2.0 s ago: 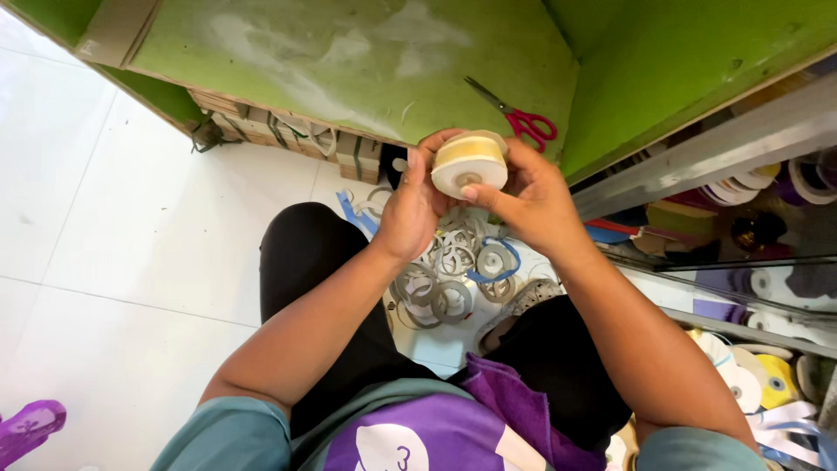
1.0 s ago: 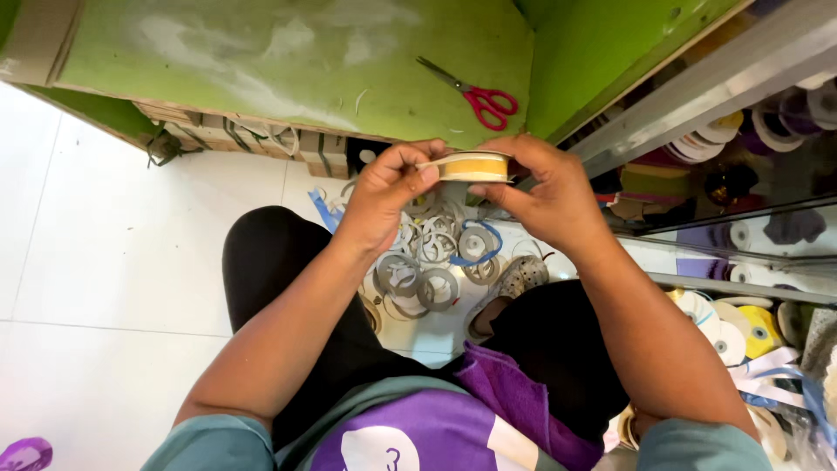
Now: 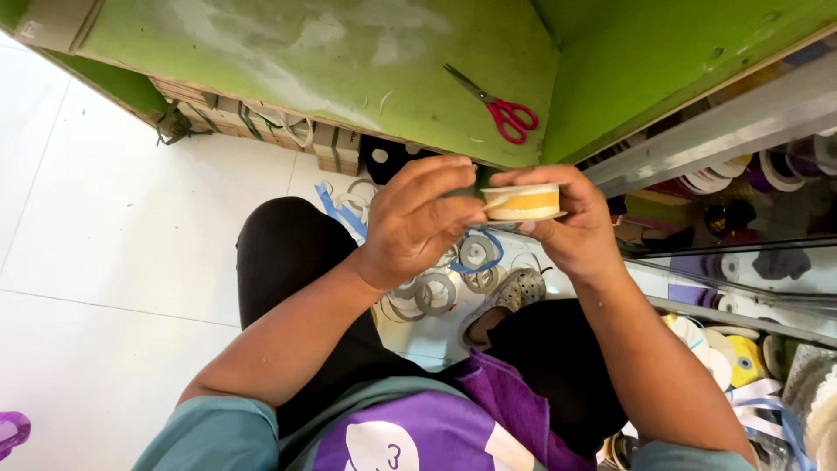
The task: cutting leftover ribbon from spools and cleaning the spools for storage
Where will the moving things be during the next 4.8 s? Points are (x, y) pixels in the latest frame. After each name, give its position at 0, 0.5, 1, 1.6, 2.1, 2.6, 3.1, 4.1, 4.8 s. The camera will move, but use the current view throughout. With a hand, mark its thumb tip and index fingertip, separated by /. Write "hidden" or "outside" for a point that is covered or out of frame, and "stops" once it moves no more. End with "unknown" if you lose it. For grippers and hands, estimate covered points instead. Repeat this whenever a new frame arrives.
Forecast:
spool of yellow ribbon: (523, 203) (545, 245) (550, 258) (557, 232) (572, 258) (575, 269) (582, 240) (544, 253) (517, 186)
left hand: (483, 217)/(487, 208) (484, 256)/(504, 248) (504, 277)/(507, 289) (506, 250)/(511, 258) (507, 269)/(520, 278) (518, 287)/(534, 287) (522, 258)/(532, 243) (494, 252)/(536, 190) (479, 245)/(497, 159)
right hand: (512, 224)/(519, 178) (543, 261)/(550, 217) (543, 273)/(558, 230) (550, 253)/(559, 203) (563, 280)/(583, 233) (565, 272)/(592, 239) (573, 247)/(597, 221) (527, 257)/(547, 230) (499, 202)/(533, 165)

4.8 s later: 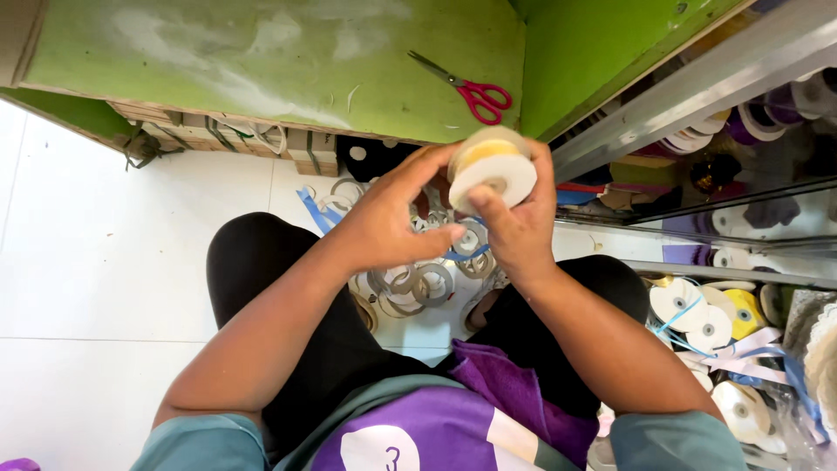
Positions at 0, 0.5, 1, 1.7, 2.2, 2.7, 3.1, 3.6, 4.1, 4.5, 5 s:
spool of yellow ribbon: (492, 171) (371, 135) (395, 131) (386, 135) (400, 143) (407, 161) (412, 168) (412, 172) (414, 184) (411, 179) (408, 180)
pink-handled scissors: (464, 85) (455, 86) (458, 100) (485, 91) (469, 156) (470, 164) (479, 176) (476, 176) (475, 185) stops
left hand: (461, 236)/(468, 146) (394, 158)/(372, 137) (386, 132)/(406, 129) (401, 144)/(402, 130) (398, 145)/(412, 131) (417, 177)/(411, 152) (428, 190)/(420, 164) (430, 195)/(425, 166) (428, 217)/(425, 190) (430, 208)/(433, 178) (424, 209)/(424, 178)
right hand: (475, 190)/(506, 147) (465, 105)/(470, 83) (469, 131)/(469, 110) (490, 141)/(491, 92) (461, 218)/(477, 145) (466, 225)/(481, 159) (470, 229)/(484, 169) (472, 219)/(485, 173) (479, 224)/(485, 180) (469, 234)/(481, 176) (468, 218)/(480, 178)

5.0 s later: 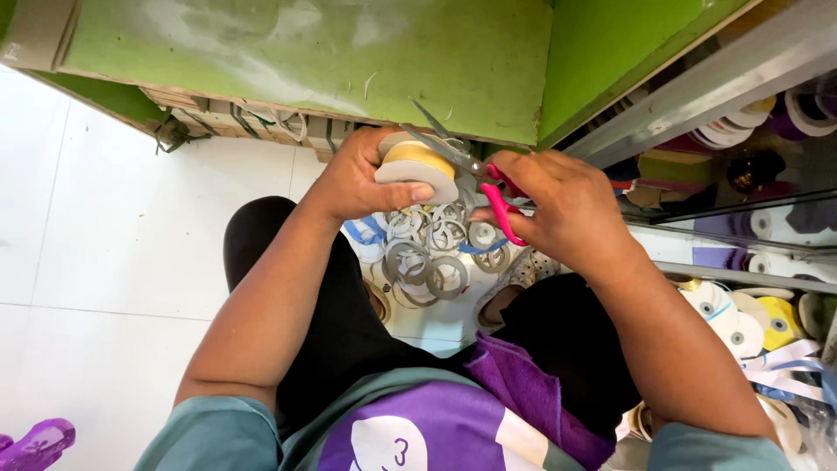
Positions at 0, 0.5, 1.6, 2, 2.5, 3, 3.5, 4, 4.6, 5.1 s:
spool of yellow ribbon: (417, 167) (422, 184) (427, 172) (423, 138) (427, 152) (427, 156) (418, 153) (417, 165) stops
pink-handled scissors: (481, 171) (484, 182) (484, 170) (493, 155) (490, 159) (486, 158) (474, 156) (479, 162) stops
left hand: (432, 198)/(434, 166) (434, 212)/(438, 186) (442, 201)/(447, 161) (426, 160)/(425, 124) (435, 171)/(429, 145) (430, 177)/(433, 139) (425, 161)/(432, 140) (428, 175)/(428, 146) stops
right hand: (478, 209)/(491, 167) (484, 218)/(494, 175) (478, 222)/(491, 160) (482, 201)/(500, 153) (486, 208)/(500, 159) (481, 201)/(501, 158) (459, 212)/(488, 151) (475, 208)/(492, 162) (465, 224)/(489, 155) (469, 212)/(484, 164)

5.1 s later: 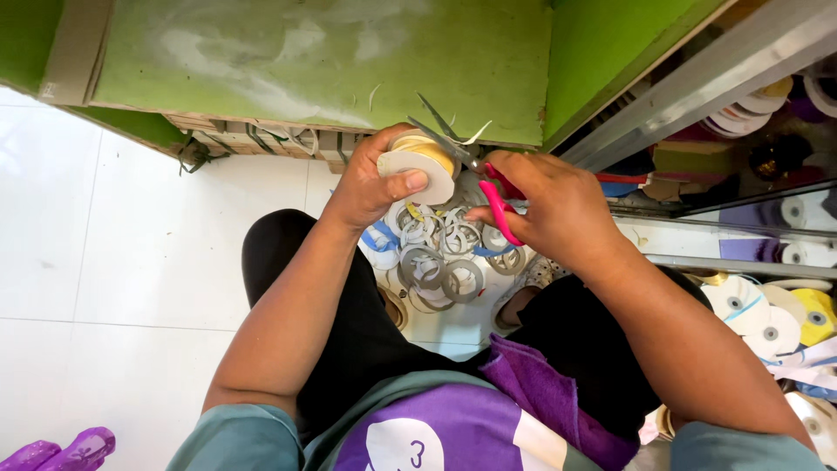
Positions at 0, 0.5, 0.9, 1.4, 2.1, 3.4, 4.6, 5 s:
spool of yellow ribbon: (417, 167) (418, 177) (421, 184) (428, 170) (436, 144) (419, 145) (454, 156) (446, 165)
pink-handled scissors: (477, 167) (478, 175) (478, 177) (487, 168) (532, 127) (503, 143) (503, 126) (510, 127)
left hand: (430, 178)/(429, 147) (435, 194)/(432, 158) (432, 201)/(432, 168) (435, 187)/(439, 147) (440, 173)/(429, 119) (433, 166)/(415, 137) (441, 158)/(423, 104) (431, 172)/(438, 140)
right hand: (474, 215)/(486, 166) (479, 216)/(487, 173) (479, 217)/(490, 175) (473, 221)/(496, 161) (519, 171)/(504, 145) (482, 202)/(491, 145) (470, 180)/(479, 138) (468, 181)/(474, 131)

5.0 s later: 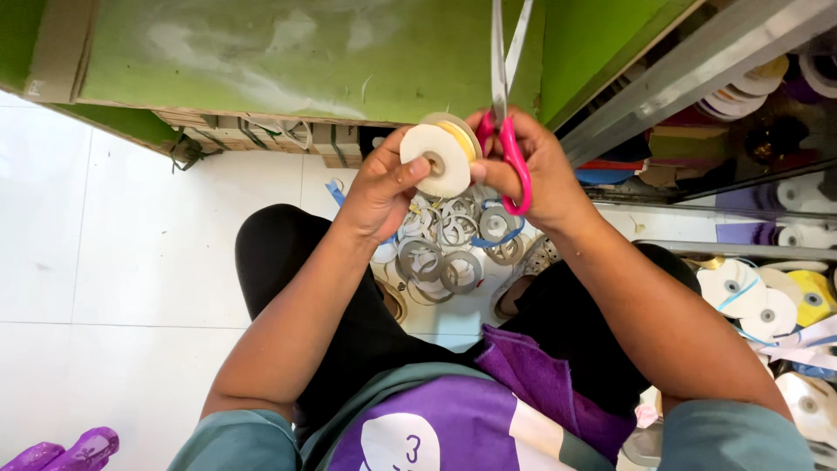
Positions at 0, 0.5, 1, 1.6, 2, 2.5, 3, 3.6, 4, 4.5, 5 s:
spool of yellow ribbon: (439, 156) (443, 152) (419, 145) (417, 143) (419, 145) (410, 149) (406, 141) (406, 143) (410, 151) (433, 160) (441, 161)
pink-handled scissors: (502, 115) (525, 105) (492, 116) (471, 144) (475, 145) (477, 151) (463, 145) (466, 148) (467, 153) (487, 128) (491, 132)
left hand: (424, 163)/(431, 131) (428, 164)/(433, 129) (414, 165)/(406, 122) (417, 159)/(417, 121) (415, 160)/(411, 124) (412, 171)/(406, 121) (411, 155)/(402, 129) (410, 159)/(401, 117) (412, 170)/(405, 118) (451, 191)/(447, 156) (451, 199)/(440, 123)
right hand: (461, 171)/(467, 120) (475, 155)/(487, 108) (472, 182)/(475, 124) (458, 218)/(483, 144) (468, 199)/(483, 148) (477, 197)/(488, 155) (446, 208)/(470, 134) (457, 198)/(474, 151) (463, 200)/(478, 153) (495, 152)/(454, 146) (459, 195)/(468, 137)

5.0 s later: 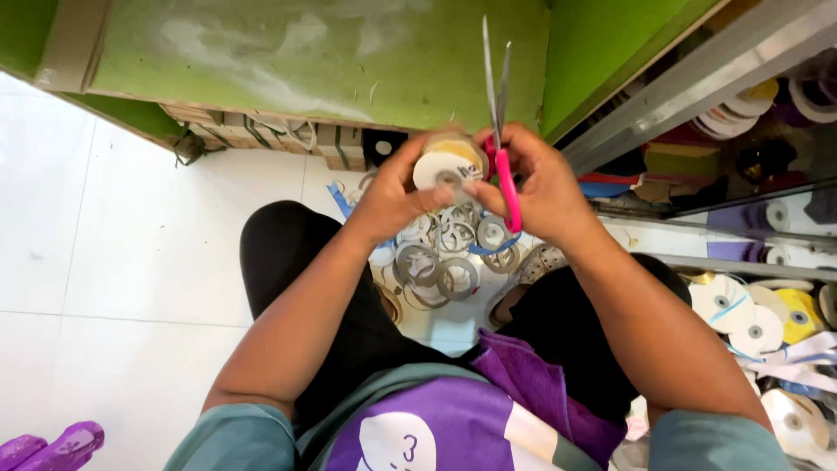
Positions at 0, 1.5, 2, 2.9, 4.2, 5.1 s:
spool of yellow ribbon: (450, 166) (415, 154) (419, 160) (424, 178) (419, 168) (415, 158)
pink-handled scissors: (500, 141) (474, 164) (476, 165) (478, 175) stops
left hand: (458, 203)/(450, 130) (420, 164)/(414, 135) (431, 179)/(420, 138) (433, 206)/(429, 172) (426, 182)/(421, 146) (425, 176)/(421, 134)
right hand: (466, 200)/(477, 145) (460, 210)/(481, 162) (467, 207)/(486, 165) (472, 220)/(483, 175) (470, 210)/(485, 167) (474, 212)/(488, 173)

